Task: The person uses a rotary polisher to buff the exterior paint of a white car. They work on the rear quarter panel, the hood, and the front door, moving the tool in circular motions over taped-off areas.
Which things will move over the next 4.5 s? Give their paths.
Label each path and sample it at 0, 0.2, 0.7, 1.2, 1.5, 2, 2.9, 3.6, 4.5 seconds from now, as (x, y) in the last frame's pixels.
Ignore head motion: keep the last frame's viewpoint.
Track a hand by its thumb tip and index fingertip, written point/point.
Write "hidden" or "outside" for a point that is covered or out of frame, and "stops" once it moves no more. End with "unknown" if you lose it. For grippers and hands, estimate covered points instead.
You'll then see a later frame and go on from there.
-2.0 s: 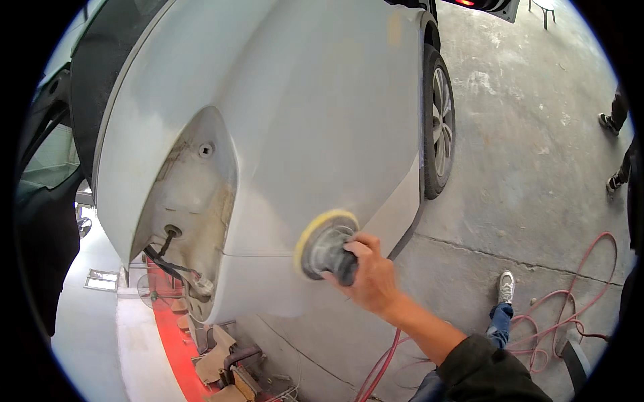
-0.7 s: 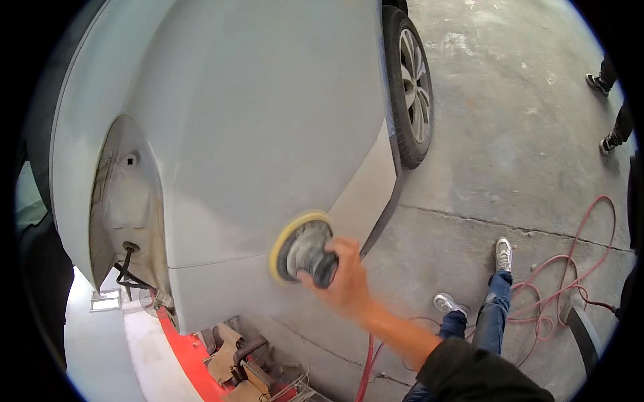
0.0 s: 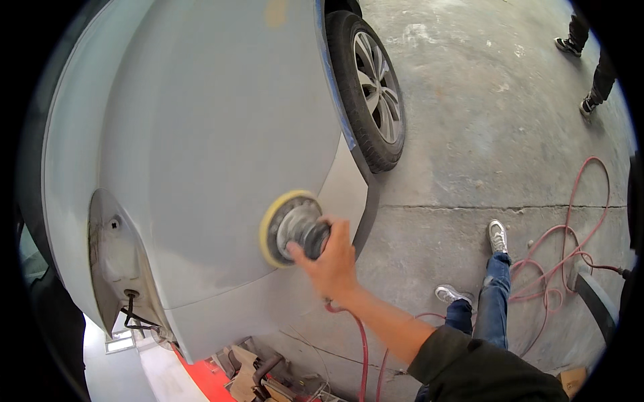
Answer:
orbital sander with yellow pad: (295, 230) (278, 264) (290, 239) (308, 196) (292, 175) (284, 93) (283, 117) (228, 70) (220, 23)
red air hose: (363, 347) (369, 376) (386, 361) (401, 331) (411, 331) (420, 287) (411, 309) (431, 270) (439, 164)
left hand: (367, 401)/(368, 401) (364, 399)/(365, 397) (363, 398)/(363, 394) (372, 397)/(366, 395) (386, 396)/(377, 389) (392, 389)/(391, 391) (378, 377)/(373, 376) (388, 376)/(381, 376) (399, 363)/(394, 361)
right hand: (291, 245)/(322, 219) (279, 283)/(304, 256) (289, 255)/(318, 228) (305, 218)/(332, 188) (293, 199)/(319, 166) (282, 115)/(307, 82) (286, 133)/(308, 97) (229, 98)/(247, 61) (225, 35)/(243, 4)

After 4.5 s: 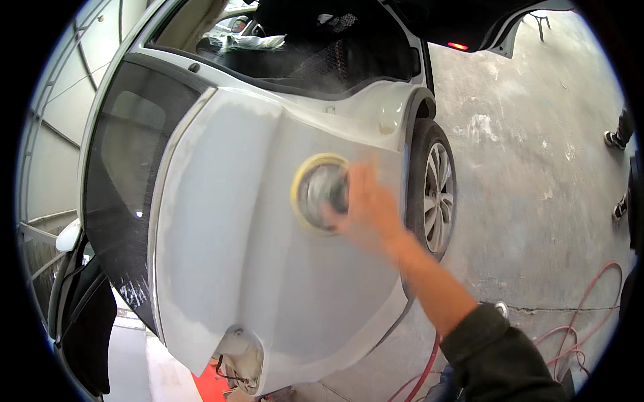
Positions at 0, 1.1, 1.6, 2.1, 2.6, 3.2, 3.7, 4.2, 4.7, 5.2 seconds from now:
orbital sander with yellow pad: (324, 193) (402, 329) (382, 289) (386, 322) (508, 284) (515, 271) (442, 341) (315, 365) (283, 377) (278, 379)
red air hose: (431, 362) outside (417, 394) (419, 398) (479, 365) (454, 391) outside outside outside outside
right hand: (328, 209)/(345, 176) (400, 337)/(418, 326) (378, 300)/(401, 287) (382, 330)/(403, 316) (508, 287)/(527, 278) (514, 277)/(537, 244) (439, 351)/(464, 325) (314, 374)/(334, 360) (290, 381)/(296, 376) (283, 390)/(292, 382)

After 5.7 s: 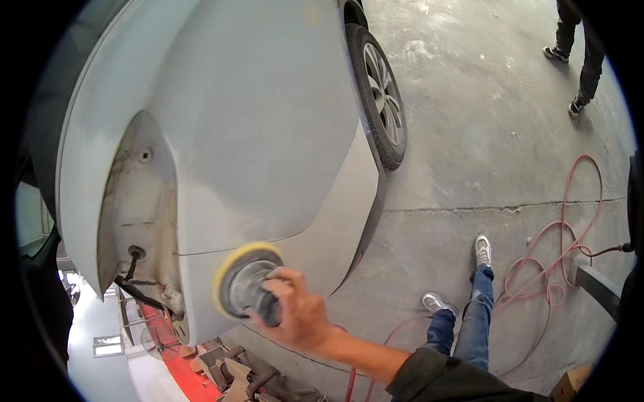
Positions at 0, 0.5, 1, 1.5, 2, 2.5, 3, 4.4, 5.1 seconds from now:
orbital sander with yellow pad: (251, 284) (327, 243) (340, 198) (347, 179) (356, 167) (406, 257) (566, 102) hidden (559, 27)
red air hose: (351, 380) (355, 351) (373, 321) (386, 300) (412, 281) (437, 353) (510, 239) hidden (551, 64)
left hand: outside/(344, 400) (336, 393)/(332, 389) (334, 381)/(329, 379) (339, 376)/(333, 375) (344, 372)/(338, 373) (374, 397)/(367, 400) (462, 273)/(453, 275) unknown
right hand: (251, 310)/(267, 282) (324, 255)/(349, 240) (338, 205)/(363, 191) (344, 193)/(368, 181) (359, 169)/(375, 161) (408, 259)/(426, 239) (570, 91)/(568, 96) unknown

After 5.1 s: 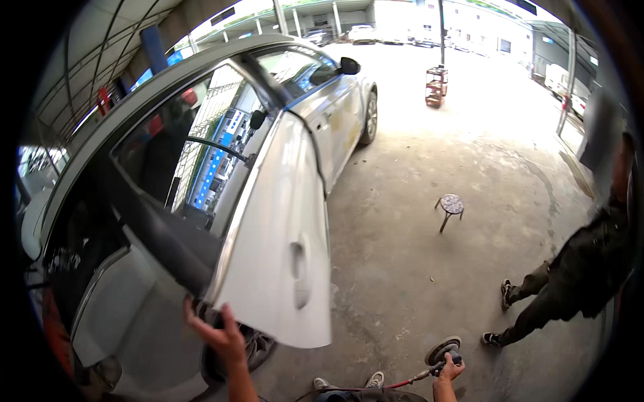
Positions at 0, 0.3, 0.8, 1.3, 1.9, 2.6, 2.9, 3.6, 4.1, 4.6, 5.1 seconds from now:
orbital sander with yellow pad: (445, 355) (442, 350) (443, 314) (429, 243) (398, 152) (381, 128) (383, 133) (385, 113) (348, 111) (348, 111) (354, 118)
red air hose: (387, 387) (363, 378) (372, 337) (385, 278) (382, 187) (369, 155) (375, 152) (376, 130) (371, 128) (367, 125) (362, 123)
white rear car door: (257, 211) (245, 194) (230, 185) (257, 175) (257, 175) (257, 175) (257, 175) (257, 175) hidden hidden hidden
left hand: (220, 307)/(187, 299) (217, 312)/(190, 305) (160, 286)/(145, 277) (266, 223)/(256, 208) (360, 203)/(351, 198) (341, 244)/(338, 252) (346, 193)/(339, 200) (321, 96)/(322, 89) stops
right hand: (447, 354)/(460, 358) (445, 350)/(456, 354) (444, 313)/(455, 319) (429, 244)/(443, 246) (399, 153)/(410, 154) (383, 125)/(387, 129) (385, 131)/(388, 133) (384, 113)/(389, 116) (348, 112)/(353, 114) (349, 112)/(353, 114) (353, 118)/(357, 121)

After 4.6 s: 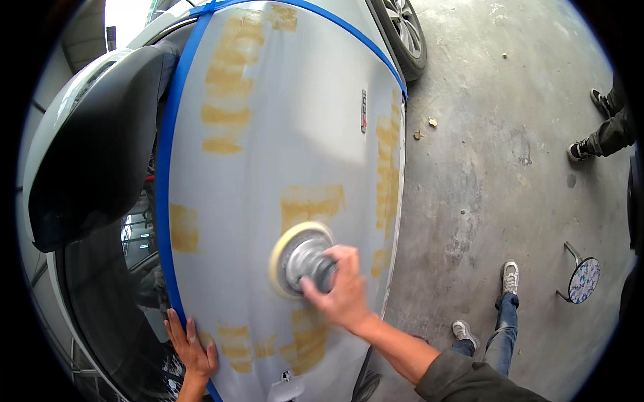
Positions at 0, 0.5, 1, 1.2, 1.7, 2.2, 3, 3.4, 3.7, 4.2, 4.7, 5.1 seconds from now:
orbital sander with yellow pad: (306, 261) (344, 231) (320, 226) (333, 205) (337, 185) (328, 195) (341, 224) (343, 244) (341, 238) (318, 240) (299, 266) (301, 275)
red air hose: (392, 337) (375, 328) (378, 310) (379, 302) (381, 292) (377, 296) (377, 310) (378, 314) (378, 309) (423, 303) (410, 304) (409, 312)
right hand: (310, 276)/(332, 248) (339, 245)/(362, 224) (324, 238)/(347, 210) (331, 216)/(355, 192) (331, 199)/(354, 176) (324, 213)/(348, 185) (332, 240)/(355, 216) (336, 256)/(359, 232) (333, 257)/(357, 233) (321, 252)/(344, 223) (308, 276)/(331, 247) (306, 296)/(328, 267)

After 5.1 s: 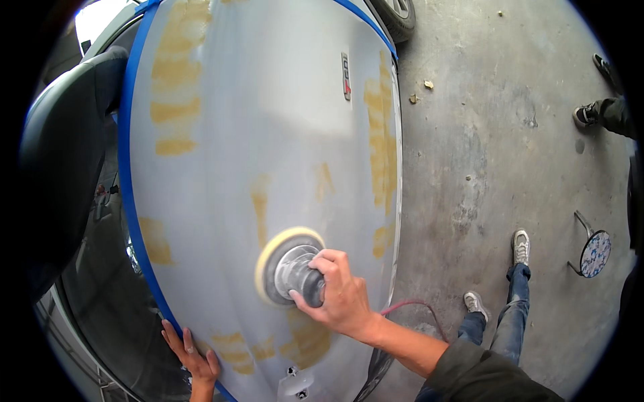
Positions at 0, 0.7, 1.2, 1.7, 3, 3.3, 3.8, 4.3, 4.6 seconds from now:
orbital sander with yellow pad: (292, 269) (297, 172) (296, 191) (307, 288) (314, 329) (367, 304) (332, 332) (312, 344) (333, 339)
red air hose: (415, 303) (368, 276) (397, 281) (420, 285) (411, 345) (386, 360) (418, 349) (420, 348) (412, 344)
right hand: (300, 291)/(321, 258) (300, 193)/(326, 157) (304, 210)/(324, 171) (309, 302)/(324, 275) (321, 337)/(340, 318) (363, 315)/(388, 294) (327, 343)/(345, 325) (317, 350)/(333, 331) (330, 347)/(346, 330)

